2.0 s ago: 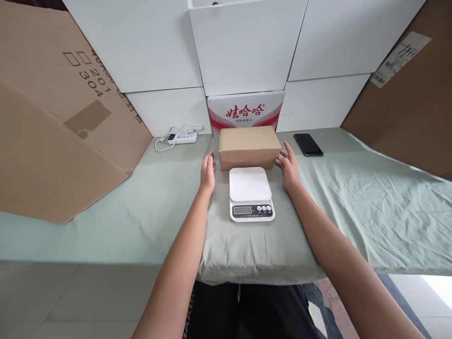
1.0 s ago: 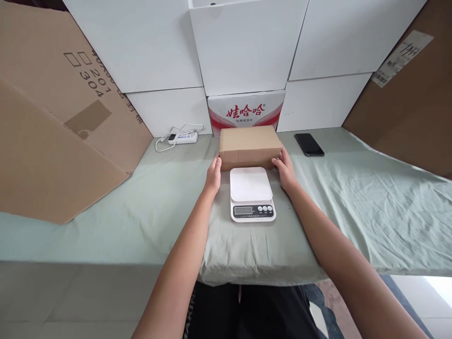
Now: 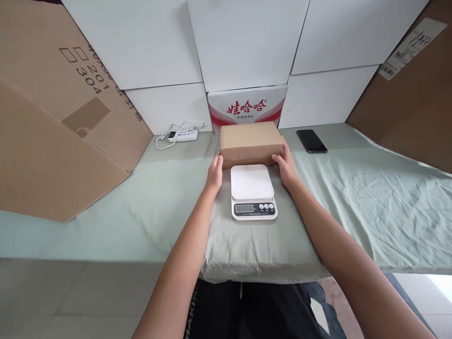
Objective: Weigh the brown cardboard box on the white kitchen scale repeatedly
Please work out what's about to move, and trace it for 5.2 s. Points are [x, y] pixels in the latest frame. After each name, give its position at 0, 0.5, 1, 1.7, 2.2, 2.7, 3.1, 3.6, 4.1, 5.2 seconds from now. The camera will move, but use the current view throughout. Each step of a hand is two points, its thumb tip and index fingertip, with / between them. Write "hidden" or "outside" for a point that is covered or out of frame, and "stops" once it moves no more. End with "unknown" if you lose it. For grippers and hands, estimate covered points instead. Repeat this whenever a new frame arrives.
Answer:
small brown cardboard box: [251, 144] [251, 144] [257, 137] [258, 163] [258, 163] [258, 163] [258, 163] [258, 163] [259, 163] [250, 143]
left hand: [219, 153]/[223, 149] [219, 152]/[223, 148] [215, 161]/[221, 148] [219, 189]/[223, 170] [219, 189]/[223, 170] [193, 185]/[193, 167] [199, 184]/[201, 167] [202, 184]/[205, 167] [217, 188]/[219, 168] [213, 151]/[213, 146]
right hand: [270, 155]/[277, 135] [269, 154]/[278, 133] [284, 160]/[301, 127] [282, 185]/[300, 156] [283, 184]/[298, 156] [313, 174]/[330, 154] [297, 173]/[302, 157] [297, 173]/[298, 159] [300, 175]/[294, 160] [272, 156]/[285, 137]

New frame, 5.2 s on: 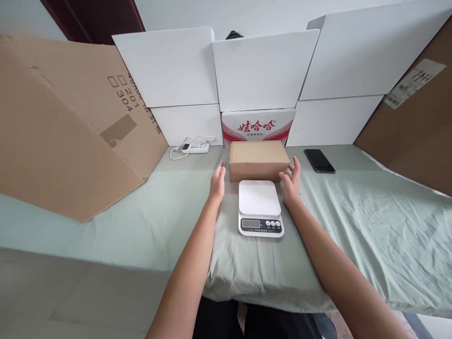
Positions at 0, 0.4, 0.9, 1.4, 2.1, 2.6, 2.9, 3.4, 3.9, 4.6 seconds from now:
small brown cardboard box: [258, 160] [258, 161] [260, 160] [262, 161] [264, 181] [265, 181] [265, 181] [265, 181] [265, 181] [274, 163]
left hand: [223, 165]/[223, 160] [230, 168]/[232, 164] [229, 167]/[237, 163] [217, 188]/[224, 170] [224, 206]/[228, 187] [222, 206]/[224, 185] [207, 202]/[204, 181] [211, 202]/[211, 183] [211, 202]/[214, 183] [230, 186]/[229, 164]
right hand: [279, 174]/[293, 156] [283, 172]/[291, 158] [275, 173]/[280, 158] [284, 188]/[304, 158] [286, 203]/[302, 181] [297, 199]/[304, 180] [333, 194]/[334, 181] [330, 192]/[319, 183] [324, 191]/[310, 183] [301, 188]/[321, 160]

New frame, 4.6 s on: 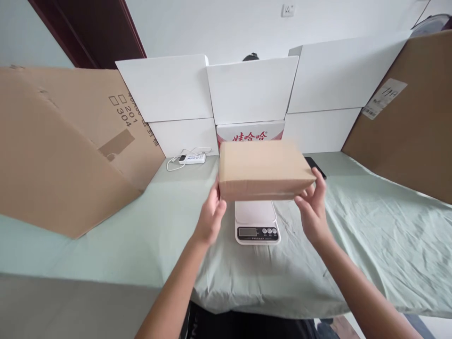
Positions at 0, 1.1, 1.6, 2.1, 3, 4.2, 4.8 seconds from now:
small brown cardboard box: [265, 170] [252, 168] [252, 168] [252, 168] [251, 168] [260, 189] [261, 189]
left hand: [223, 194]/[223, 172] [226, 176]/[226, 169] [225, 175]/[225, 169] [223, 175]/[224, 170] [224, 176]/[227, 170] [219, 212]/[224, 192] [218, 214]/[223, 195]
right hand: [291, 193]/[308, 166] [272, 175]/[278, 163] [275, 175]/[283, 162] [276, 176]/[279, 161] [272, 175]/[276, 160] [289, 207]/[296, 185] [290, 205]/[294, 185]

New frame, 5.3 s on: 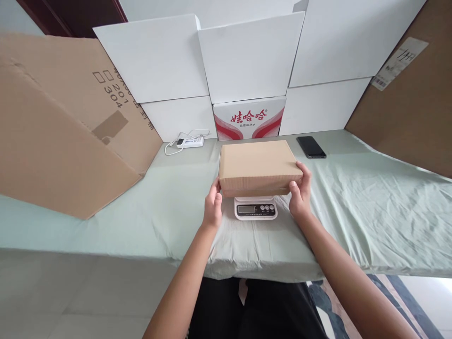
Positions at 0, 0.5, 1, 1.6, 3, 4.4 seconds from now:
small brown cardboard box: [259, 169] [260, 168] [260, 168] [265, 136] [253, 151] [257, 168]
left hand: [218, 192]/[223, 175] [215, 191]/[217, 172] [217, 190]/[221, 174] [228, 161]/[229, 147] [218, 157]/[228, 154] [215, 192]/[225, 176]
right hand: [289, 182]/[293, 164] [293, 182]/[299, 162] [293, 180]/[296, 161] [297, 157]/[304, 131] [276, 159]/[283, 142] [285, 190]/[295, 165]

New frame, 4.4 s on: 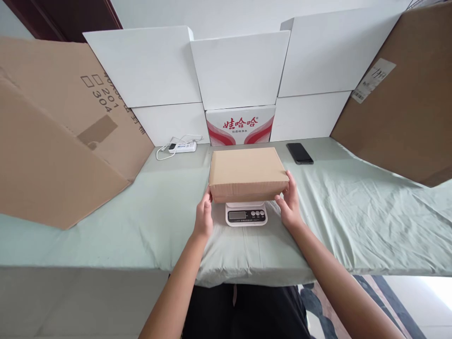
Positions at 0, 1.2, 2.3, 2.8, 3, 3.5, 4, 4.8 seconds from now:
small brown cardboard box: [248, 174] [249, 174] [246, 156] [245, 156] [245, 156] [245, 156] [245, 156] [251, 174]
left hand: [205, 199]/[217, 182] [207, 199]/[217, 179] [209, 162]/[211, 157] [194, 163]/[197, 157] [198, 163]/[201, 157] [210, 163]/[215, 159] [214, 163]/[221, 159] [208, 196]/[221, 181]
right hand: [274, 196]/[284, 172] [282, 192]/[283, 170] [270, 160]/[274, 147] [279, 159]/[282, 149] [278, 159]/[279, 150] [272, 160]/[272, 150] [265, 163]/[271, 146] [277, 194]/[288, 166]

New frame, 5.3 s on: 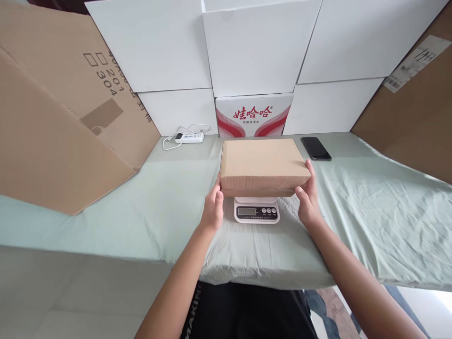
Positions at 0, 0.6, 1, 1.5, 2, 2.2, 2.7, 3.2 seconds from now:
left hand: [219, 189]/[228, 172] [198, 185]/[204, 167] [203, 184]/[208, 167] stops
right hand: [294, 186]/[302, 160] [312, 180]/[318, 157] [308, 179]/[301, 162] stops

